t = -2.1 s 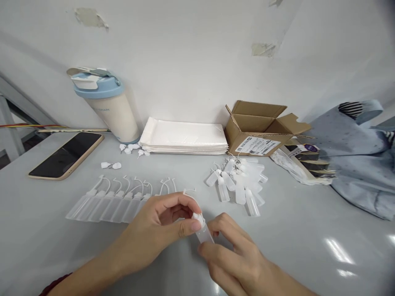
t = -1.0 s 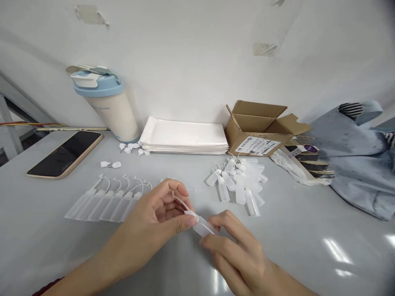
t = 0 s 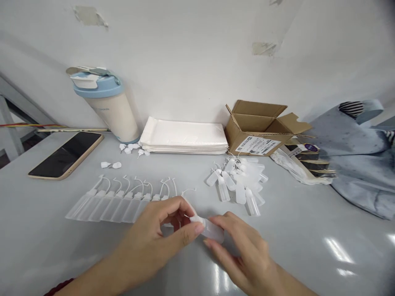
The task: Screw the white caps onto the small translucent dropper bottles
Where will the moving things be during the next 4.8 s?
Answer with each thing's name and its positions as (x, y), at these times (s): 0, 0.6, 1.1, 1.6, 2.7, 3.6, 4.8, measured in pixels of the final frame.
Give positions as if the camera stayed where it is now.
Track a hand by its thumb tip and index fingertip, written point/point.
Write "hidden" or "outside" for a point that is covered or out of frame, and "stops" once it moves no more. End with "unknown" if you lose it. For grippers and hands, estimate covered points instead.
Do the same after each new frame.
small translucent dropper bottle: (213, 231) (212, 237) (215, 239) (213, 226) (217, 236) (221, 235) hidden
white needle-tip cap: (197, 222) (198, 231) (201, 237) (196, 228) hidden (204, 236) hidden
left hand: (203, 219)/(194, 227) (202, 232)/(201, 235) (200, 241)/(202, 254) (197, 234)/(192, 248) unknown
right hand: (213, 240)/(209, 226) (214, 236)/(203, 254) (219, 231)/(205, 253) (214, 232)/(206, 216) (222, 241)/(209, 226) (217, 229)/(214, 249) (261, 179)/(256, 175)

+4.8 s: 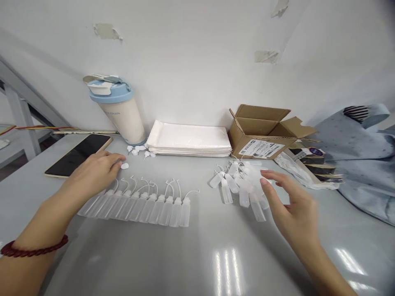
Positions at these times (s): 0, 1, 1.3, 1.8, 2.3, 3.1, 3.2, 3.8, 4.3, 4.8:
small translucent dropper bottle: (185, 214) (184, 213) (187, 212) (202, 208) (206, 213) (211, 218) (212, 218) (212, 220) stops
white needle-tip cap: hidden (114, 158) (125, 155) (171, 190) (190, 205) (193, 208) (193, 209) (190, 212) (193, 217) (193, 218)
left hand: (120, 160)/(124, 159) (121, 155)/(119, 154) (133, 156)/(130, 153) (181, 191)/(178, 182) (190, 211)/(189, 203) (196, 210)/(193, 210) (197, 209)/(194, 208) (197, 218)/(190, 216) (201, 216)/(201, 224) (201, 226)/(203, 226)
right hand: (264, 181)/(259, 177) (190, 212)/(195, 224) (190, 214)/(198, 225) (204, 214)/(205, 216) (208, 220)/(207, 211) (215, 220)/(211, 212) (217, 218)/(212, 211) (205, 226)/(205, 236) (216, 229)/(208, 214) (210, 220)/(206, 236)

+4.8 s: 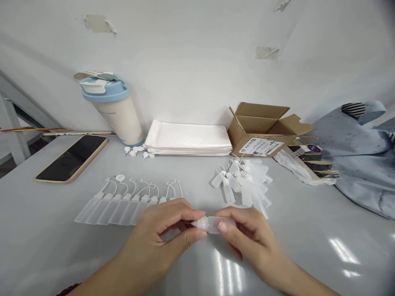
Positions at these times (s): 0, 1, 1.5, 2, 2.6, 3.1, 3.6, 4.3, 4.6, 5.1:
small translucent dropper bottle: (220, 224) (216, 223) (223, 234) (219, 232) (221, 234) (234, 189) (263, 177) hidden hidden hidden
white needle-tip cap: (202, 224) (203, 225) (204, 237) (207, 235) (204, 233) (220, 186) (251, 165) hidden hidden hidden
small translucent dropper bottle: (178, 213) (178, 213) (178, 213) (178, 213) (178, 213) (178, 213) (178, 213) (178, 213) (179, 214) (197, 207)
white needle-tip cap: (120, 178) (120, 178) (120, 178) (120, 178) (120, 178) (120, 178) (120, 178) (125, 164) (134, 165) (148, 171)
left hand: (206, 229)/(208, 228) (200, 231)/(201, 240) (203, 240)/(189, 268) (204, 241)/(201, 254) (206, 235)/(195, 264) (168, 182)/(167, 175) (118, 170)/(122, 169) (127, 156)/(125, 160) (133, 167)/(135, 163) (146, 172)/(150, 172)
right hand: (216, 223)/(212, 238) (214, 215)/(220, 239) (224, 238)/(214, 235) (215, 217)/(224, 243) (219, 229)/(212, 244) (241, 197)/(233, 186) (256, 170)/(253, 162) (192, 251)/(177, 232) (190, 250)/(176, 232) (194, 231)/(193, 224)

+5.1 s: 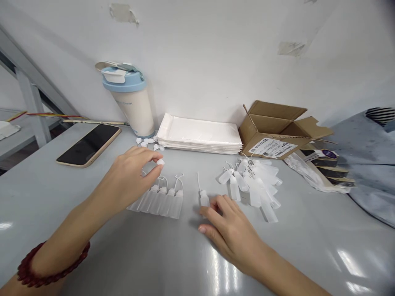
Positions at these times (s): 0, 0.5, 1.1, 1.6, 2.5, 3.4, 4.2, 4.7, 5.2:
small translucent dropper bottle: (205, 201) (208, 199) (211, 207) (215, 206) (218, 206) (223, 205) (229, 216) (234, 214) (236, 220)
white needle-tip cap: (160, 162) (193, 186) (208, 193) (212, 200) (213, 202) (210, 203) (215, 211) (214, 210) (214, 218)
left hand: (158, 163)/(161, 163) (190, 186)/(194, 186) (204, 195)/(208, 195) (203, 203)/(214, 197) (204, 206)/(214, 201) (207, 202)/(208, 208) (214, 210)/(210, 218) (214, 212)/(211, 229) (213, 220)/(206, 235)
right hand: (201, 223)/(199, 217) (212, 212)/(207, 217) (208, 213)/(204, 206) (209, 213)/(208, 193) (214, 212)/(210, 197) (226, 211)/(219, 199) (232, 221)/(226, 214) (232, 221)/(228, 213) (237, 226)/(224, 217)

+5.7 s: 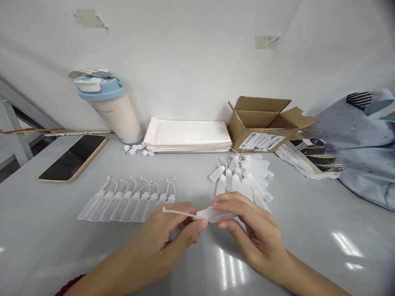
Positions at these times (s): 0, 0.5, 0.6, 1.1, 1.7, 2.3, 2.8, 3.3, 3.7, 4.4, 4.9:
small translucent dropper bottle: (220, 215) (217, 223) (215, 224) (219, 220) (218, 225) (237, 177) hidden hidden hidden hidden hidden
white needle-tip cap: (202, 216) (200, 226) (202, 228) (202, 222) (207, 229) (224, 171) hidden hidden hidden hidden hidden
small translucent dropper bottle: (170, 201) (170, 201) (170, 201) (170, 201) (170, 201) (170, 201) (170, 201) (170, 201) (159, 222) (171, 195) (180, 207)
white needle-tip cap: hidden hidden hidden hidden hidden hidden (146, 159) (140, 162) (158, 173) (166, 179) (176, 190)
left hand: (204, 221)/(192, 248) (201, 233)/(193, 252) (199, 235)/(199, 244) (200, 222)/(191, 250) (203, 234)/(201, 245) (161, 170)/(165, 170) (153, 163)/(154, 154) (145, 164)/(148, 163) (163, 174)/(164, 170) (171, 178)/(168, 173) (179, 191)/(178, 186)
right hand: (224, 221)/(213, 214) (219, 219)/(209, 229) (215, 215)/(213, 236) (224, 229)/(210, 217) (215, 204)/(222, 235) (239, 181)/(233, 169) (215, 207)/(208, 199) (197, 226)/(188, 214) (170, 207)/(186, 223) (179, 196)/(186, 206) (189, 208)/(191, 207)

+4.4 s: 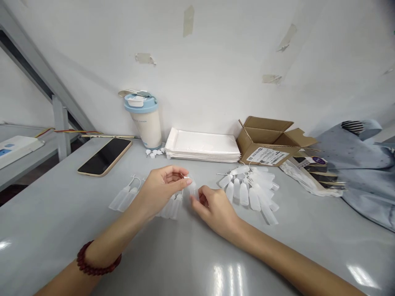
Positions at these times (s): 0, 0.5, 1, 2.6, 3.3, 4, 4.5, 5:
small translucent dropper bottle: (193, 192) (206, 199) (239, 215) (240, 210) (244, 216) (238, 221) (268, 187) (269, 190)
white needle-tip cap: (187, 179) (197, 189) (222, 216) (225, 229) (223, 233) (221, 238) (256, 187) (258, 177)
left hand: (193, 178)/(188, 175) (200, 189)/(197, 185) (223, 214)/(223, 217) (223, 230)/(221, 233) unknown
right hand: (194, 197)/(200, 207) (205, 206)/(205, 206) (232, 231)/(226, 221) (237, 212)/(231, 229) (239, 232)/(231, 233) (232, 218)/(239, 243) (262, 198)/(257, 184) (257, 190)/(259, 171)

